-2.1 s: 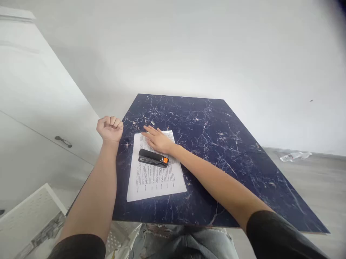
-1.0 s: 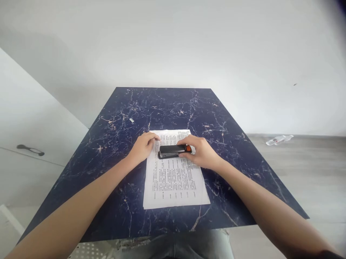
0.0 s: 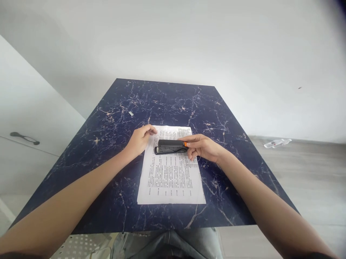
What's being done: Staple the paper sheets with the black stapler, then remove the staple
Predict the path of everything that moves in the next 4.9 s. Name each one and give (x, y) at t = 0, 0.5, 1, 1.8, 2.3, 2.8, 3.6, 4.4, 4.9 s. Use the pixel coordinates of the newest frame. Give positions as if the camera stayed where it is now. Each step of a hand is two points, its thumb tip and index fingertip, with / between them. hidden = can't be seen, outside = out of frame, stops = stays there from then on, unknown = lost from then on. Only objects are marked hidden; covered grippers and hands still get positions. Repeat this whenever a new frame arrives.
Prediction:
black stapler with orange button: (172, 147) (172, 147) (174, 138) (179, 139) (172, 147) stops
small silver staple strip: (131, 113) (131, 113) (131, 113) (131, 113) (131, 113) (131, 113) (142, 122) (153, 147) (153, 147)
small silver staple strip: hidden hidden hidden (152, 122) (183, 126) (204, 128) (207, 121) stops
left hand: (148, 135)/(156, 135) (147, 132)/(155, 133) (150, 120)/(157, 127) (148, 124)/(151, 123) (162, 152)/(171, 150) (129, 119)/(133, 111) (137, 123)/(140, 123) (154, 149)/(153, 152) (153, 149)/(155, 150)
right hand: (186, 146)/(177, 141) (184, 145)/(176, 141) (186, 143)/(176, 140) (181, 144)/(182, 139) (177, 152)/(170, 149) (207, 129)/(206, 127) (207, 124)/(207, 114) (177, 151)/(171, 141) (177, 151)/(171, 141)

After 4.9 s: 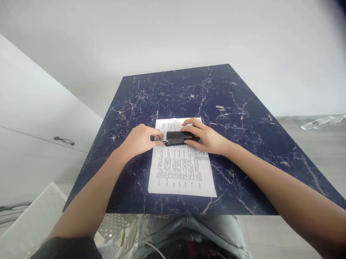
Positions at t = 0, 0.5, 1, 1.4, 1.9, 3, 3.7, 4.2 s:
black stapler with orange button: (181, 138) (181, 138) (180, 138) (183, 138) (186, 136) (216, 131) (200, 138) (200, 140)
printed paper sheets: (181, 156) (181, 156) (181, 156) (181, 156) (181, 156) (171, 139) (169, 135) (167, 134)
left hand: (163, 141)/(165, 142) (163, 141)/(164, 142) (162, 144)/(165, 143) (158, 140)/(162, 142) (171, 134)/(166, 130) (150, 116)/(145, 118) (153, 116)/(144, 120) (150, 116)/(141, 122)
right hand: (188, 142)/(180, 132) (188, 142)/(180, 133) (188, 142)/(180, 133) (186, 144)/(181, 134) (185, 141)/(188, 132) (215, 136)/(210, 130) (190, 129)/(189, 133) (193, 130)/(194, 138)

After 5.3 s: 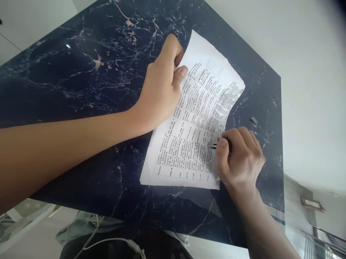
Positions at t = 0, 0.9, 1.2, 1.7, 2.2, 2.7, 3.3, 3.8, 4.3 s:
black stapler with orange button: (225, 145) (212, 144) (229, 152) (228, 123) (190, 123) (254, 167) (226, 154) (141, 96) (180, 127)
printed paper sheets: (192, 117) (192, 123) (189, 132) (169, 141) (178, 151) (246, 185) (219, 166) (125, 121) (168, 145)
left hand: (185, 66)/(178, 70) (189, 70)/(186, 71) (180, 80)/(182, 76) (177, 88)/(179, 81) (180, 94)/(170, 100) (182, 81)/(179, 86) (147, 19)/(152, 35) outside outside
right hand: (222, 139)/(221, 147) (208, 140)/(210, 131) (224, 153)/(226, 148) (231, 128)/(232, 126) (186, 128)/(185, 119) (246, 165)/(239, 146) (229, 115)/(237, 102) (129, 42)/(145, 23) (185, 111)/(176, 90)

